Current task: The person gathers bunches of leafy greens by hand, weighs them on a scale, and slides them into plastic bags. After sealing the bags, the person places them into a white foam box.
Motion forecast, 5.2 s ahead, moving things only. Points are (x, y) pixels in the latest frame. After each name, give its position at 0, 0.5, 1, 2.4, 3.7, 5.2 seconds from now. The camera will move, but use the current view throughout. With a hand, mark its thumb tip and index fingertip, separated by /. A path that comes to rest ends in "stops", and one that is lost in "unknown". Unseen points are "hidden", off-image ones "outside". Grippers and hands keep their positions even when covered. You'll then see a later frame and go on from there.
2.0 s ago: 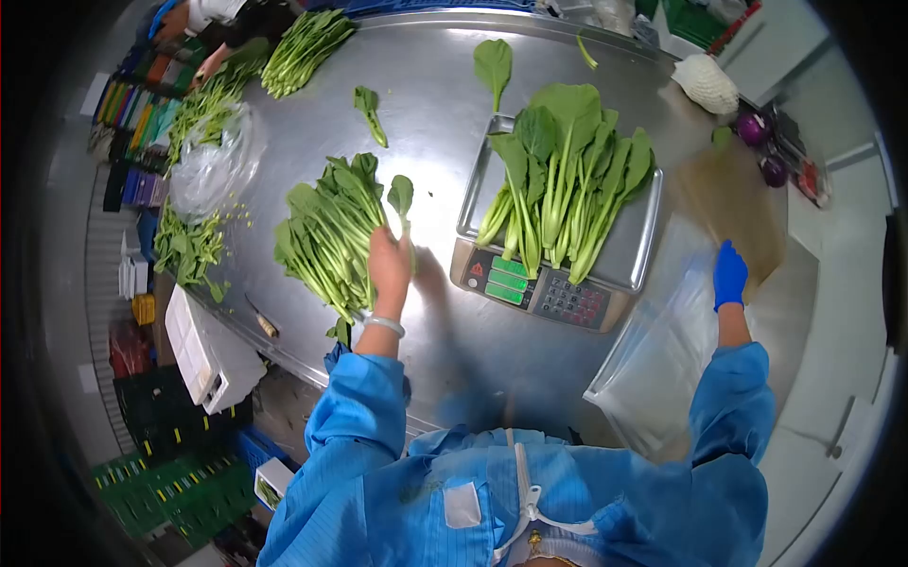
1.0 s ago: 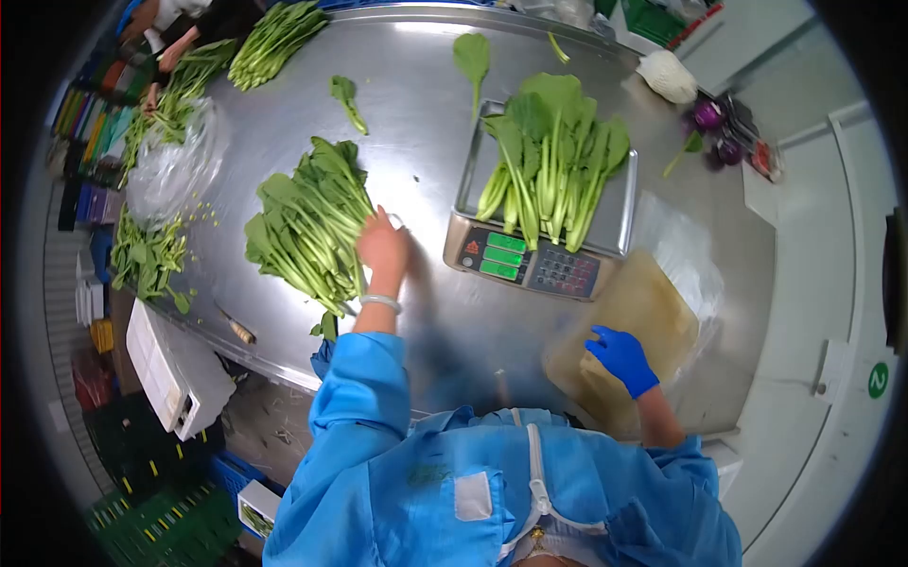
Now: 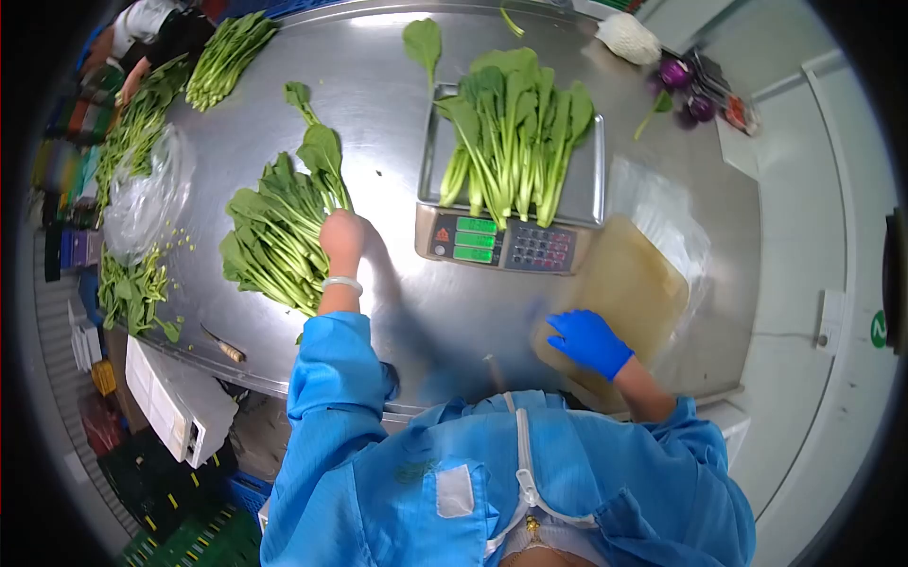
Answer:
bunch of leafy greens: (512, 137) (512, 137) (512, 137) (512, 137) (590, 367) (598, 396)
tan flexible plastic sheet: (619, 305) (636, 308) (636, 308) (623, 331) (624, 398) (650, 413)
clear plastic bag with label: hidden hidden hidden (682, 241) (682, 241) (677, 326)
broad-leaved stalk: (325, 163) (498, 105) (522, 124) hidden hidden hidden
left hand: (350, 217)/(346, 223) (508, 196)/(484, 200) (435, 150)/(431, 154) (585, 308)/(581, 307) (607, 401)/(633, 375) (705, 399)/(715, 384)
right hand: (553, 340)/(553, 321) (532, 349)/(530, 329) (603, 195)/(595, 187) (659, 365)/(669, 352) (610, 395)/(608, 355) (687, 417)/(667, 407)

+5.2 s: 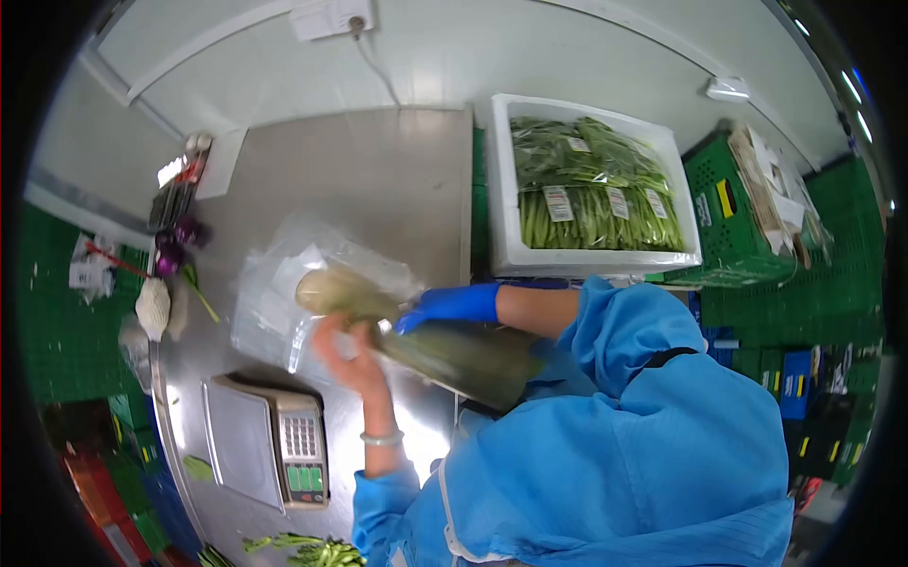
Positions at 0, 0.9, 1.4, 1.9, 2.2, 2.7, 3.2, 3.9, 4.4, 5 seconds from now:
bunch of leafy greens: (447, 352) (397, 400) (363, 433) (365, 421) (368, 440) (355, 424) (434, 387) (442, 400) (439, 401) (434, 401)
tan flexible plastic sheet: (426, 340) (385, 365) (411, 410) (402, 346) (336, 89) (229, 251) stops
clear plastic bag with label: (333, 309) (359, 362) (381, 431) (382, 397) (384, 402) (357, 384) (450, 387) (452, 391) stops
thin white adhesive backing strip: hidden hidden hidden hidden (395, 494) (316, 471) (535, 413) (547, 392) (545, 400) (606, 320)
left hand: (360, 325)/(340, 316) (377, 454)/(385, 434) (360, 524)/(359, 515) (369, 495)/(381, 490) (358, 510)/(370, 509) (302, 515)/(306, 511) (514, 457)/(515, 454) (502, 458)/(505, 448) (503, 460)/(506, 457) (491, 475)/(490, 468)
right hand: (401, 327)/(406, 335) (428, 402)/(388, 365) (425, 430)/(364, 390) (412, 482)/(389, 471) (324, 481)/(255, 510) (328, 365)/(330, 354) (526, 358)/(516, 356) (528, 457)/(517, 456) (518, 465)/(514, 461) (631, 324)/(624, 320)

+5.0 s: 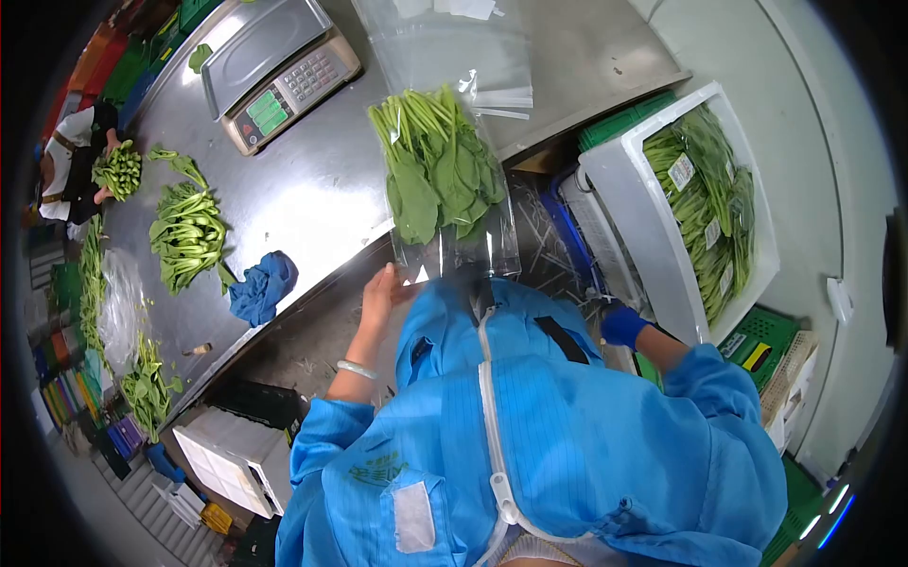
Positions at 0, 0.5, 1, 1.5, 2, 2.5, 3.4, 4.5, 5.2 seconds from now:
bunch of leafy greens: (436, 163) (442, 172) (440, 173) (437, 152) (709, 126) (762, 133) (752, 201) hidden hidden
clear plastic bag with label: (444, 181) (443, 172) (440, 173) (437, 152) (709, 126) (762, 133) (752, 201) hidden hidden
thin white adhesive backing strip: (603, 298) hidden hidden hidden hidden hidden hidden (264, 222) (209, 335)
left hand: (392, 268)/(397, 265) (398, 257)/(393, 259) (395, 216)/(400, 237) (360, 183)/(375, 177) (658, 100)/(654, 79) (796, 117)/(783, 106) (736, 230)/(746, 192) (297, 247)/(243, 186) (203, 339)/(201, 335)
right hand: (615, 325)/(612, 317) (517, 227)/(516, 224) (506, 225)/(497, 199) (494, 183)/(489, 152) (771, 162)/(765, 153) (722, 222)/(709, 210) (743, 218)/(735, 209) (268, 209)/(253, 219) (211, 271)/(212, 266)

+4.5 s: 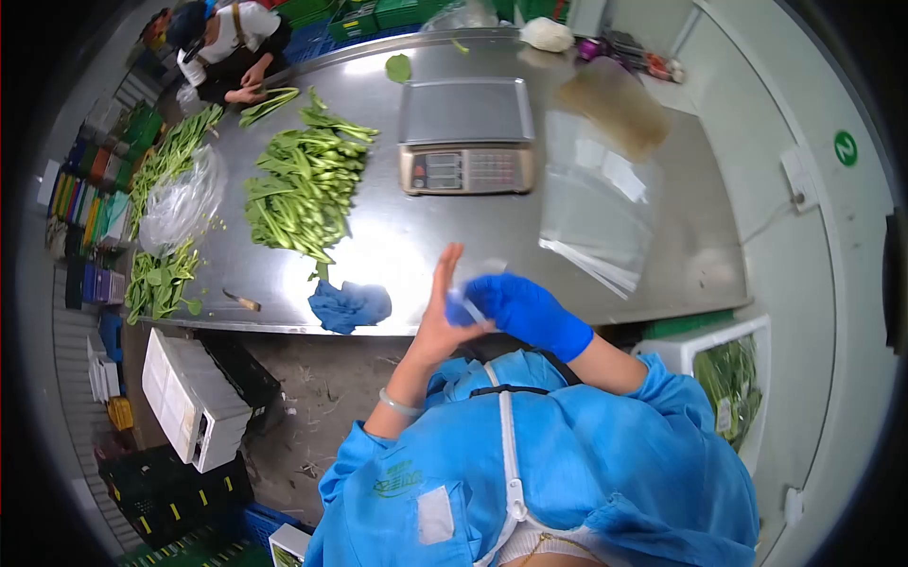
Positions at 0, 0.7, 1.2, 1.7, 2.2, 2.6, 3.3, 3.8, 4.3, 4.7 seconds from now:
bunch of leafy greens: (301, 184) (301, 184) (291, 177) (297, 164) (266, 169) (250, 208) (241, 163) (364, 65) (452, 82) (451, 81)
small handful of leafy greens: hidden hidden hidden hidden hidden hidden hidden hidden (495, 57) (393, 105)
thin white adhesive backing strip: (471, 295) (286, 308) hidden hidden hidden hidden hidden hidden hidden hidden
left hand: (490, 330)/(459, 253) (278, 306)/(277, 301) (283, 212)/(285, 214) (298, 167)/(302, 178) (275, 187)/(282, 197) (273, 226)/(288, 216) unknown
right hand: (489, 294)/(462, 285) (343, 270)/(340, 263) (320, 143)/(332, 128) (313, 158)/(328, 142) (291, 191)/(291, 162) (284, 221)/(268, 206) (306, 203)/(282, 186) (402, 121)/(408, 86) (506, 101)/(518, 86) (433, 162)/(431, 139)

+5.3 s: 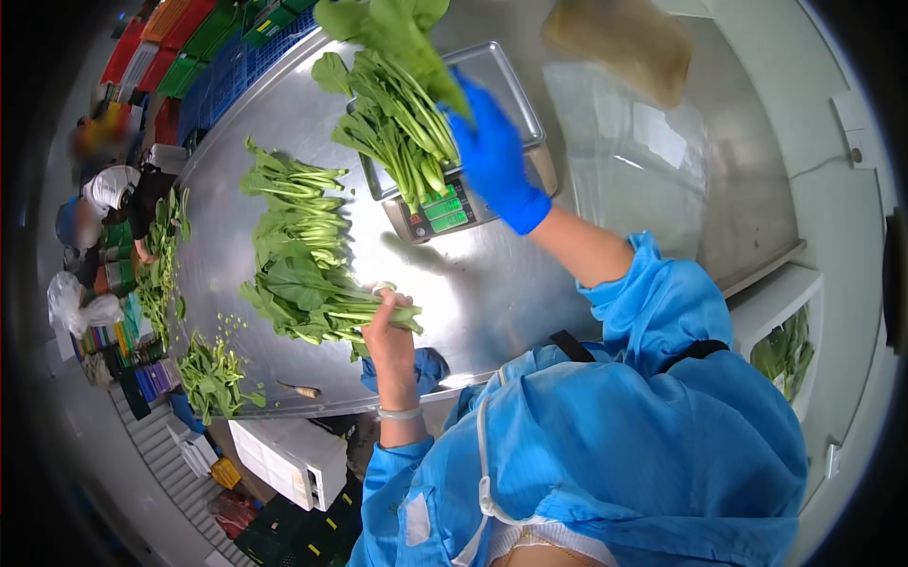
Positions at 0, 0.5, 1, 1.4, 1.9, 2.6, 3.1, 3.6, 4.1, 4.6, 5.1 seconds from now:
tan flexible plastic sheet: (619, 43) (619, 43) (616, 32) (639, 113) (618, 213) stops
bunch of leafy greens: (400, 128) (407, 108) (411, 120) (411, 120) (411, 120) (411, 120) (411, 120) (466, 108) (638, 198) (630, 213) (630, 213)
small handful of leafy greens: (326, 298) (333, 283) (347, 320) (346, 307) (325, 286) (318, 298) (318, 298) (318, 298) hidden hidden hidden
left hand: (390, 297)/(376, 282) (403, 249)/(397, 248) (410, 316)/(407, 325) (378, 316)/(384, 315) (347, 273)/(355, 273) (338, 257)/(337, 243) (374, 173)/(360, 165) (482, 144)/(460, 134) (626, 245)/(600, 213) (515, 311)/(507, 311) (489, 459)/(502, 458)
right hand: (446, 129)/(442, 81) (465, 135)/(462, 94) (650, 79)/(649, 75) (630, 146)/(631, 140) (544, 228)/(546, 207) (465, 298)/(459, 284) (490, 129)/(496, 111) (502, 153)/(518, 126) (643, 254)/(648, 237) (626, 277)/(612, 263) (530, 413)/(522, 410)

